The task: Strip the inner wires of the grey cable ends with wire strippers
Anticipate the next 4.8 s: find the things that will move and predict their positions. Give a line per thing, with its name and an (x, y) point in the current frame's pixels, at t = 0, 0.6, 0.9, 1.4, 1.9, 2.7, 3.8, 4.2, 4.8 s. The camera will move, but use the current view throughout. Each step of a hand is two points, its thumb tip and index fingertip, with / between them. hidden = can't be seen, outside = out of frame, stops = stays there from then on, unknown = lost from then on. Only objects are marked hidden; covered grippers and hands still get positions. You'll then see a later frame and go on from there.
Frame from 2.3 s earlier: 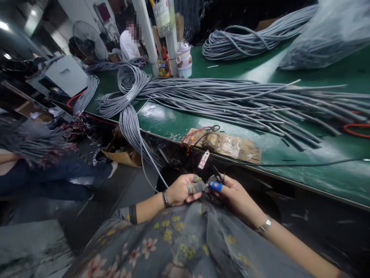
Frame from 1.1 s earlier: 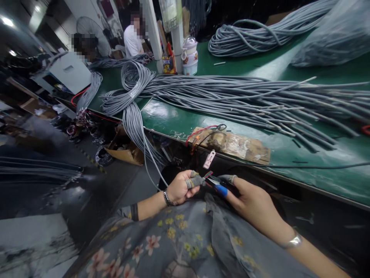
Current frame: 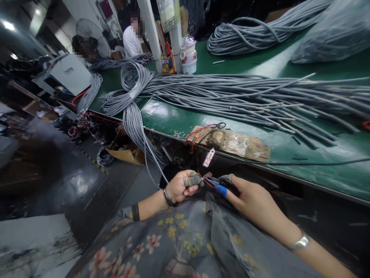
grey multi-core cable: (202, 179) (203, 180) (207, 183) (199, 180) (207, 184) (209, 188) (205, 178) (205, 177) (206, 181)
small metal snips: (216, 182) (231, 180) (225, 178) (214, 184) (221, 179) (222, 183) (220, 182) (218, 182) (214, 186)
left hand: (201, 181)/(195, 182) (201, 182)/(198, 182) (210, 183)/(201, 185) (212, 184)/(203, 182) (213, 189)/(206, 186) (210, 191)/(207, 188) (210, 178)/(201, 181) (209, 178)/(200, 181) (211, 185)/(202, 184)
right hand: (221, 187)/(230, 193) (220, 180)/(220, 177) (212, 179)/(214, 174) (225, 187)/(213, 183) (221, 184)/(216, 182) (217, 184)/(215, 180) (223, 187)/(218, 183) (220, 185)/(216, 182) (214, 188)/(212, 191)

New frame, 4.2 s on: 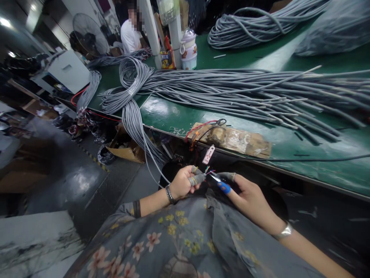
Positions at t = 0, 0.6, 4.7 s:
left hand: (209, 175)/(199, 178) (211, 182)/(201, 181) (169, 206)/(170, 195)
right hand: (219, 182)/(215, 179) (213, 185)/(211, 188) (216, 194)/(208, 187)

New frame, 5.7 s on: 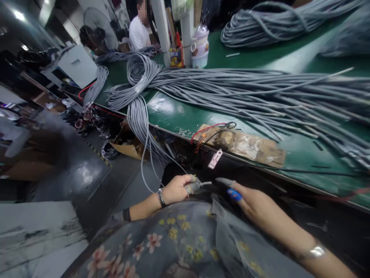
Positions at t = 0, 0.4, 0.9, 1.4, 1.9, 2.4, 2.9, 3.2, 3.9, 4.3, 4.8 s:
grey multi-core cable: (201, 185) (203, 187) (204, 188) (203, 187) (205, 189) stops
thin metal pick tool: (223, 184) (218, 187) (217, 186) (218, 185) (217, 188) (217, 191) (218, 188) (217, 190) (218, 188) (218, 191) (215, 192)
left hand: (203, 186)/(199, 189) (204, 192)/(203, 187) (207, 192)/(203, 190) (208, 193)/(202, 189) (211, 194)/(204, 191) (211, 195)/(206, 194) (215, 196)/(205, 194) (210, 192)/(201, 190) (211, 191)/(201, 190) (211, 191)/(202, 190) (208, 188)/(199, 187)
right hand: (227, 191)/(218, 191) (226, 187)/(232, 195) (223, 183)/(230, 193) (227, 186)/(230, 192) (225, 190)/(224, 196) (220, 191)/(217, 195) (226, 189)/(222, 193) (228, 192)/(231, 200) (227, 190)/(230, 199) (224, 191)/(229, 202) (221, 193)/(226, 204)

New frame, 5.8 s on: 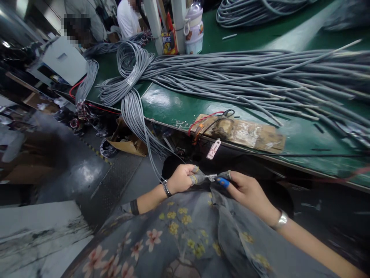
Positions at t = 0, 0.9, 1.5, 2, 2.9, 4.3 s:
grey multi-core cable: (205, 177) (206, 181) (211, 183) (214, 187) (219, 181) (207, 174)
left hand: (211, 182)/(202, 180) (215, 185)/(203, 183) (220, 190)/(206, 185) (222, 194)/(209, 189) (229, 184)/(214, 180) (208, 176)/(202, 178)
right hand: (221, 178)/(221, 185) (216, 183)/(222, 192) (220, 184)/(219, 190) (223, 181)/(223, 188) (221, 178)/(222, 178) (218, 177)/(218, 184)

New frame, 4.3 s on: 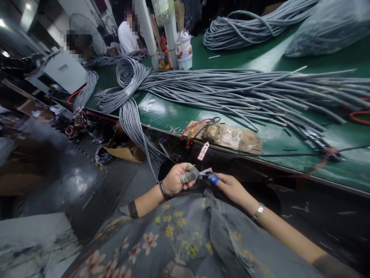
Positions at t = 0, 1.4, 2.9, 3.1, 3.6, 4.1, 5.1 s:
grey multi-core cable: (199, 175) (200, 186) (197, 163) (197, 167) (197, 179) (193, 174) (197, 163)
left hand: (199, 175)/(195, 178) (199, 189)/(199, 190) (198, 165)/(195, 165) (196, 169)/(195, 169) (197, 184)/(194, 180) (190, 176)/(190, 174) (197, 166)/(196, 165)
right hand: (208, 177)/(210, 184) (199, 176)/(210, 184) (205, 145)/(201, 156) (212, 144)/(203, 156) (200, 176)/(202, 182) (212, 148)/(209, 166) (206, 144)/(202, 156)

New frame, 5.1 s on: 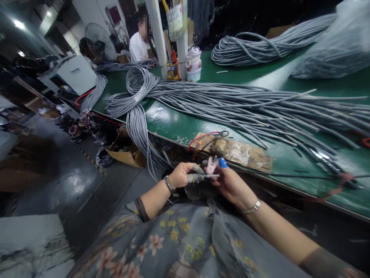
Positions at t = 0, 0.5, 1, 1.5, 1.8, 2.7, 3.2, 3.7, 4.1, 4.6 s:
grey multi-core cable: (205, 176) (202, 189) (199, 189) (197, 191) (198, 194) (204, 199) (206, 201) (208, 187) (208, 191) (207, 186)
small metal snips: (324, 158) (324, 158) (324, 158) (324, 158) (324, 158) (324, 158) (324, 158) (324, 158) (324, 158) (339, 161)
thin metal pick tool: hidden (233, 174) (220, 187) (213, 190) (211, 196) (212, 186) hidden hidden hidden hidden
left hand: (206, 180)/(203, 178) (203, 196)/(199, 191) (205, 196)/(194, 193) (204, 198)/(191, 193) (203, 199)/(191, 195) (207, 206)/(196, 200) (211, 211)/(202, 204) (212, 193)/(202, 190) (206, 193)/(203, 193) (209, 189)/(200, 189)
right hand: (216, 158)/(210, 170) (221, 171)/(214, 188) (225, 190)/(226, 195) (218, 189)/(229, 200) (214, 195)/(226, 206) (219, 187)/(225, 198) (208, 191)/(213, 200) (213, 190)/(212, 196) (211, 196)/(216, 207) (326, 161)/(336, 170)

